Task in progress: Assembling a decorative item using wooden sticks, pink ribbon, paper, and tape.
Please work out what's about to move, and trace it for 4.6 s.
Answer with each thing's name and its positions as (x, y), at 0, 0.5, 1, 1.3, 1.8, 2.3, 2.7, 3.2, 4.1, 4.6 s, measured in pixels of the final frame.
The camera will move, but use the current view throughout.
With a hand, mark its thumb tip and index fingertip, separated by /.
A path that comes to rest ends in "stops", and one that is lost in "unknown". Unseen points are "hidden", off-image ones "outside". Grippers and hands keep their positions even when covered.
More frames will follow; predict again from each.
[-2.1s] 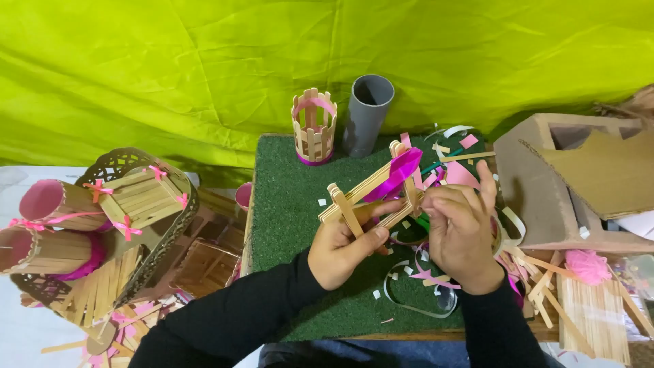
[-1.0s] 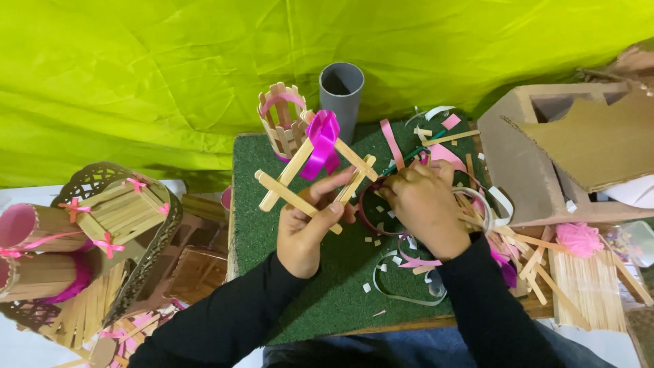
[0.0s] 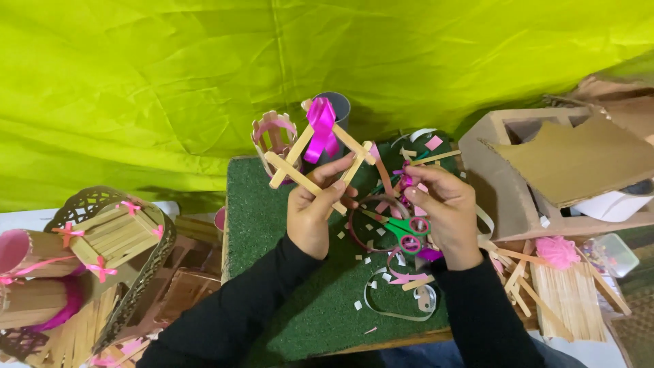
wooden stick frame with magenta bow: (319, 158) (323, 162) (327, 165) (328, 165) (345, 167) (340, 165) (341, 166) (347, 170) (361, 189) (364, 190)
long curled magenta ribbon: (409, 184) (415, 209) (401, 191) (398, 199) (400, 205) (398, 204) (398, 205) (387, 211) (394, 215) (398, 220)
left hand: (341, 184)/(349, 161) (345, 194)/(352, 169) (346, 195)/(355, 169) (346, 195)/(356, 171) (362, 192)/(366, 163) (353, 188)/(361, 168) (353, 189)/(364, 170) (358, 193)/(369, 175) (375, 214)/(388, 193) (378, 216)/(391, 196)
right hand: (403, 196)/(409, 170) (438, 185)/(433, 181) (417, 193)/(416, 176) (402, 198)/(411, 172) (400, 193)/(415, 169) (407, 193)/(410, 182) (414, 189)/(414, 186) (399, 193)/(401, 196) (401, 191)/(405, 198) (403, 192)/(414, 196)

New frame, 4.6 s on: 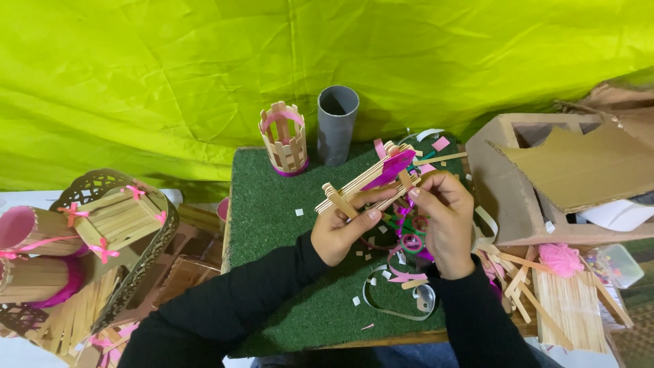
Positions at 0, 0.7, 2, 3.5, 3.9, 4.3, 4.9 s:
wooden stick frame with magenta bow: (368, 186) (365, 176) (366, 181) (376, 188) (376, 201) (377, 210) (370, 208)
green and pink scissors: (409, 232) (409, 232) (409, 232) (528, 188) (454, 197) (465, 195) (472, 208)
white tape roll: hidden hidden (451, 226) (451, 226) (451, 226) (456, 222) (429, 252)
long curled magenta ribbon: (403, 216) (400, 216) (404, 219) (418, 230) (416, 234) (416, 235) (416, 254)
left hand: (382, 212)/(395, 192) (374, 204)/(391, 186) (373, 199)/(373, 189) (378, 215)/(382, 201) (385, 229)/(374, 209) (377, 236)/(360, 258) (405, 254)/(423, 213)
right hand: (407, 190)/(418, 195) (405, 189)/(412, 178) (448, 179)/(446, 168) (510, 210)/(540, 185) (459, 218)/(459, 184) (474, 206)/(469, 177) (447, 228)/(479, 184)

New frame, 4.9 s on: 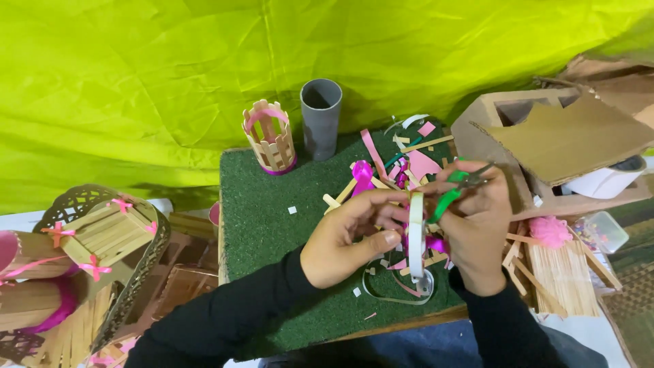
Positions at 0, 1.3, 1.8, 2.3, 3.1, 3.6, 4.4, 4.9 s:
green and pink scissors: (456, 188) (426, 234) (421, 232) (419, 231) (425, 234) (433, 224) (402, 241) (468, 201)
white tape roll: (416, 235) (367, 233) (376, 239) (374, 239) (370, 215) (282, 198) (276, 204) (276, 204)
small white piece of tape: hidden hidden hidden hidden hidden (403, 203) (365, 228) (354, 207)
left hand: (395, 240)/(409, 198) (356, 229)/(382, 203) (360, 249)/(394, 207) (362, 248)/(394, 209) (365, 249)/(389, 214) (320, 211)/(309, 190) (356, 223)/(360, 196) (349, 212)/(342, 202)
right hand: (436, 212)/(464, 166) (443, 266)/(438, 212) (445, 254)/(438, 211) (443, 252)/(437, 215) (451, 244)/(448, 227) (463, 238)/(458, 217) (431, 248)/(418, 219) (458, 233)/(453, 231)

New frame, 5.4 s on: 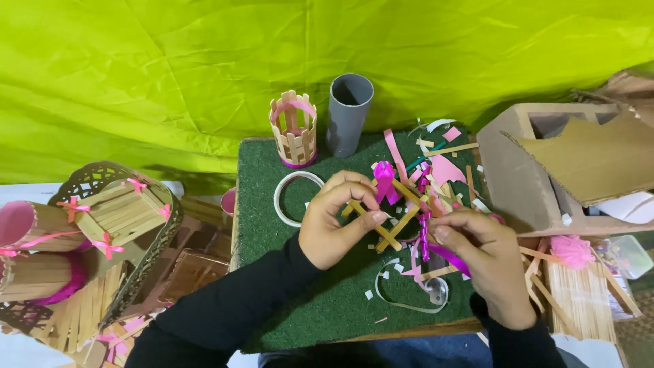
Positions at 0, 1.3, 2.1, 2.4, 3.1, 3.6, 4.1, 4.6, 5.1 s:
wooden stick frame with magenta bow: (385, 208) (385, 208) (385, 208) (385, 208) (385, 208) (395, 196) (421, 167) (451, 160) (443, 145)
long curled magenta ribbon: (425, 239) (425, 239) (425, 239) (425, 239) (425, 239) (430, 239) (453, 209) (485, 164) (454, 177)
small white piece of tape: (378, 213) (457, 167) (443, 105) (435, 106) (455, 104) (440, 125) (499, 115) (517, 111) (537, 120)
left hand: (382, 219)/(374, 213) (405, 241)/(383, 222) (384, 208)/(376, 199) (384, 209)/(375, 202) (375, 196)/(363, 191) (368, 185)/(361, 169) (365, 187)/(367, 165) (376, 178)/(376, 167) (374, 155)/(381, 152)
right hand: (437, 235)/(433, 224) (414, 249)/(455, 172) (427, 166)/(447, 110) (422, 165)/(440, 110) (444, 159)/(460, 106) (421, 186)/(446, 126) (444, 157)/(509, 113) (455, 143)/(530, 107) (497, 147)/(540, 124)

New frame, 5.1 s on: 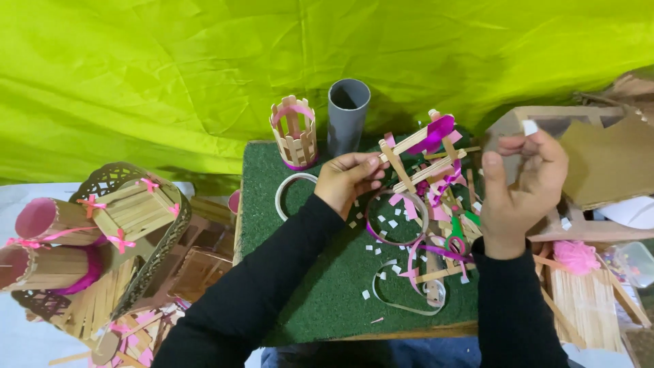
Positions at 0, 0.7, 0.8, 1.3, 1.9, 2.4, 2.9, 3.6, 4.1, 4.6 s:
long curled magenta ribbon: (443, 184) (473, 154) (470, 153) (453, 149) (453, 144) (470, 159) (468, 154) (463, 162) (452, 154) (450, 147)
small white piece of tape: (530, 127) (394, 173) (394, 174) (394, 172) hidden hidden hidden hidden hidden hidden
left hand: (373, 161)/(380, 158) (385, 173)/(387, 168) (387, 172)/(388, 167) (390, 178)/(388, 168) (394, 179)/(391, 169) (379, 178)/(381, 173) (380, 176)/(381, 172) (388, 179)/(394, 169) stops
right hand: (491, 154)/(533, 131) (395, 178)/(396, 179) (394, 178)/(395, 179) (397, 177)/(396, 177) (400, 175)/(401, 178) (393, 181)/(391, 182) (393, 182)/(394, 185) (401, 178)/(401, 178) stops

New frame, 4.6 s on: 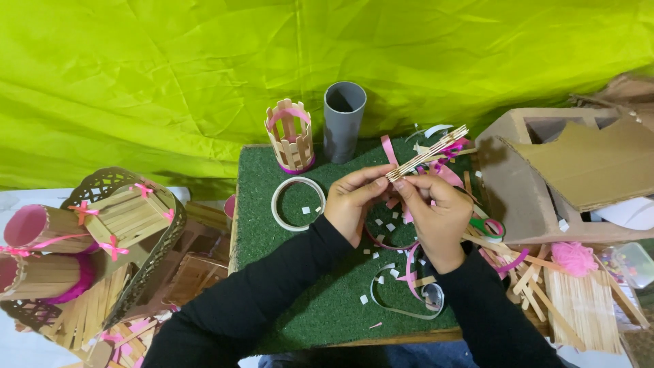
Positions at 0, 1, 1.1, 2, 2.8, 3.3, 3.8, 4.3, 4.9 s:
wooden stick frame with magenta bow: (427, 155) (429, 150) (429, 152) (426, 145) (418, 139) (416, 137) (420, 141) (433, 161) (421, 174)
long curled magenta ribbon: (453, 151) (464, 157) (460, 156) (503, 261) (502, 263) (504, 263) (505, 264) (477, 183) (465, 182)
right hand: (397, 179)/(400, 181) (395, 176)/(397, 180) (397, 176)/(400, 179) (398, 186)/(403, 181) (403, 195)/(402, 168) (400, 194)/(404, 164) (400, 193)/(412, 159) (400, 178)/(405, 173) (406, 182)/(403, 185)

